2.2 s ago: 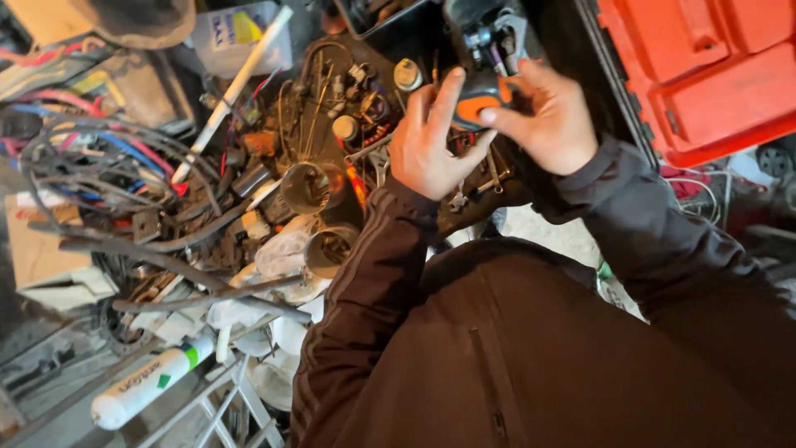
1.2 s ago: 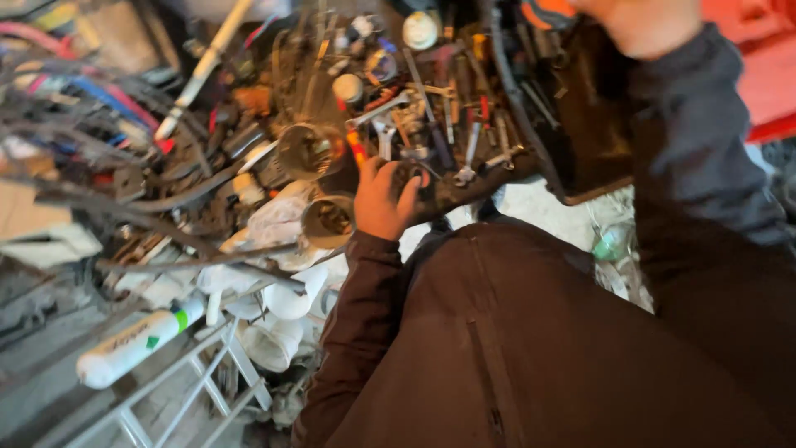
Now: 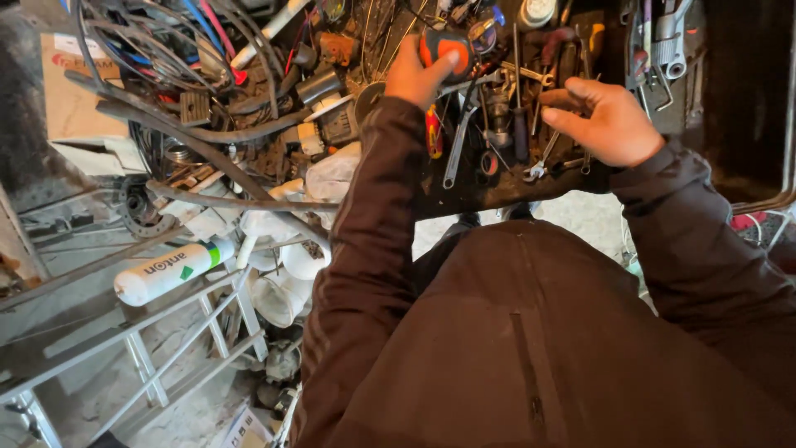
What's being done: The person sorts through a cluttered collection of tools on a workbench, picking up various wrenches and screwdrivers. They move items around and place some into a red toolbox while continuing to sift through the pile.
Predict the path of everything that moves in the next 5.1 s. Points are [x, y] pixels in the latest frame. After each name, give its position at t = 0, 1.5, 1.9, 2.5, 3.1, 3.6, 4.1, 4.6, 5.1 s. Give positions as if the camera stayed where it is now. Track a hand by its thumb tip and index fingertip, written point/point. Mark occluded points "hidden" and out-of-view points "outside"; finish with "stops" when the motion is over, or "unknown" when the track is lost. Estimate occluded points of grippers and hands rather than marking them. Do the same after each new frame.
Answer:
orange and black tape measure: [445, 53] [459, 24] stops
long blue-handled screwdriver: [520, 112] [520, 112] [531, 105] [549, 94] [751, 84] [700, 105] stops
straight copper pipe: hidden [553, 74] [553, 74] [553, 74] [553, 74] [553, 74] [548, 41] [509, 58] [518, 77]
left hand: [449, 59]/[430, 45] [471, 149]/[438, 131] [549, 143]/[524, 127] [558, 116]/[540, 103] [734, 140]/[723, 105] [575, 110]/[552, 91] [538, 100]/[529, 76] [537, 96]/[520, 90] [584, 69]/[547, 52]

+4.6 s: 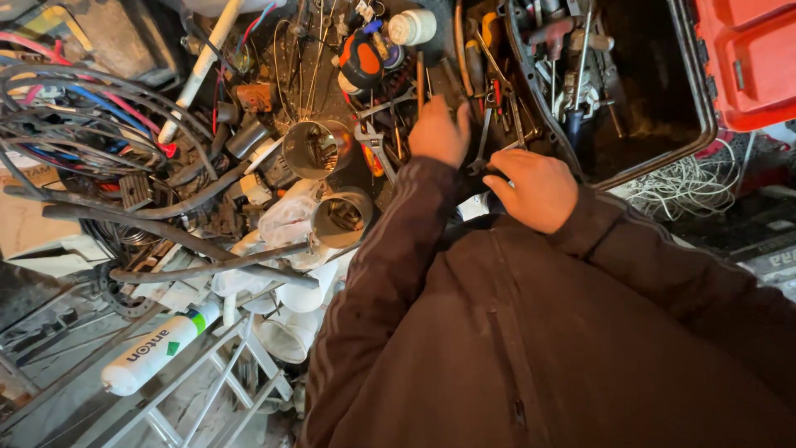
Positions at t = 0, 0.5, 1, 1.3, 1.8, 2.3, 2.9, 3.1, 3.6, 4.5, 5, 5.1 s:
straight copper pipe: [420, 81] [428, 101] stops
curved copper pipe: [461, 50] [461, 50] [461, 50] [484, 2] [465, 26] [447, 49] stops
bunch of yellow and red screwdrivers: [490, 40] [490, 40] [490, 40] [503, 33] [469, 52] [575, 24] outside [597, 32] stops
thin metal rod: hidden hidden hidden hidden hidden hidden hidden hidden [473, 63] [461, 66] [566, 22] hidden
left hand: [461, 106]/[444, 104] [495, 68]/[458, 61] [508, 77]/[458, 44] [503, 80]/[464, 32] [467, 89]/[458, 43] [586, 88]/[556, 26] [503, 127]/[487, 110] [523, 138]/[492, 101] [498, 117]/[472, 90] [463, 117]/[447, 115] [548, 126]/[539, 118] [553, 123]/[539, 113]
right hand: [486, 181]/[495, 171] [518, 186]/[524, 173] [541, 184]/[546, 165] [542, 182]/[547, 164] [556, 120]/[550, 95] [564, 43]/[550, 18] [586, 14]/outside [606, 55]/[628, 12] [515, 169]/[538, 142] [505, 166]/[524, 152] [564, 68]/[581, 53] [587, 8]/outside

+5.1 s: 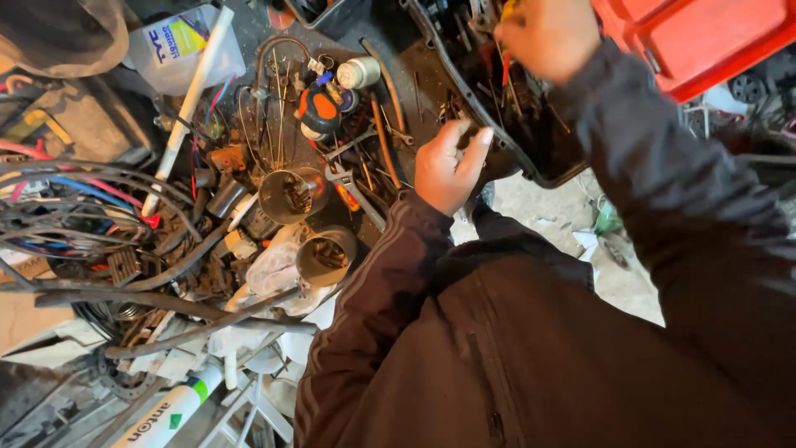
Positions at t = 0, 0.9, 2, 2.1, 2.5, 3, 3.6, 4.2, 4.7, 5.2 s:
bunch of steel spanners: [453, 109] [455, 135] [440, 116] [440, 108] [423, 90] [433, 69] [499, 48] [506, 91] stops
handful of small combination wrenches: hidden hidden hidden hidden hidden hidden hidden [446, 147] [435, 181] [358, 172]
left hand: [483, 138]/[471, 131] [466, 152]/[434, 150] [440, 122]/[436, 115] [440, 117]/[433, 110] [423, 107]/[422, 99] [441, 118]/[432, 91] [511, 87]/[503, 54] [462, 157]/[436, 166] [425, 168]/[420, 169] [326, 166]/[354, 153]
right hand: [496, 33]/[509, 23] [471, 194]/[475, 164] [452, 125]/[453, 108] [450, 119]/[450, 103] [426, 113]/[428, 94] [450, 113]/[447, 83] [514, 75]/[505, 53] [549, 101]/[558, 84] [432, 170]/[427, 156] [407, 127]/[402, 116]

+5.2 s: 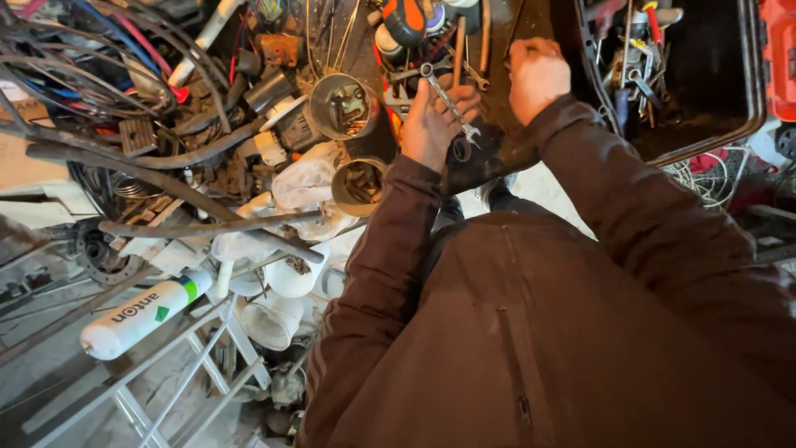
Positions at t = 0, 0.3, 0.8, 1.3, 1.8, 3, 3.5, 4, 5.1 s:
straight copper pipe: [459, 50] [459, 50] [459, 50] [459, 50] [459, 50] [459, 50] [459, 50] [454, 47] [495, 22]
handful of small combination wrenches: [449, 105] [449, 112] [428, 115] [437, 110] [432, 117] [409, 141] [446, 136] [410, 159] [482, 137]
left hand: [422, 85]/[451, 82] [410, 87]/[450, 85] [377, 96]/[422, 88] [382, 90]/[429, 78] [383, 96]/[428, 83] [365, 113]/[398, 105] [404, 105]/[435, 104] [384, 132]/[397, 129] [455, 82]/[513, 83]
right hand: [514, 75]/[515, 60] [477, 78]/[497, 64] [495, 43]/[510, 26] [485, 102]/[490, 82] [468, 82]/[477, 65] [467, 74]/[465, 62] [460, 128]/[461, 104] [464, 82]/[473, 54] outside

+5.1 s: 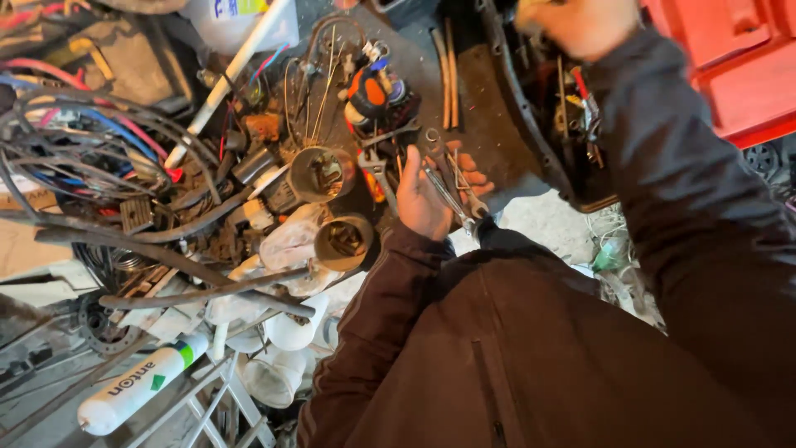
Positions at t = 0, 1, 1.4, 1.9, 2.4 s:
small white jar: [532, 15] [562, 22] hidden hidden hidden
handful of small combination wrenches: [450, 184] [554, 75] stops
left hand: [407, 149]/[457, 144] [567, 185]/[575, 184] [410, 228]/[387, 217] [383, 216]/[376, 208] [374, 226]/[372, 222]
right hand: [526, 19]/[525, 19] [636, 126]/[625, 105] [402, 201]/[415, 166] [330, 118]/[344, 93] unknown

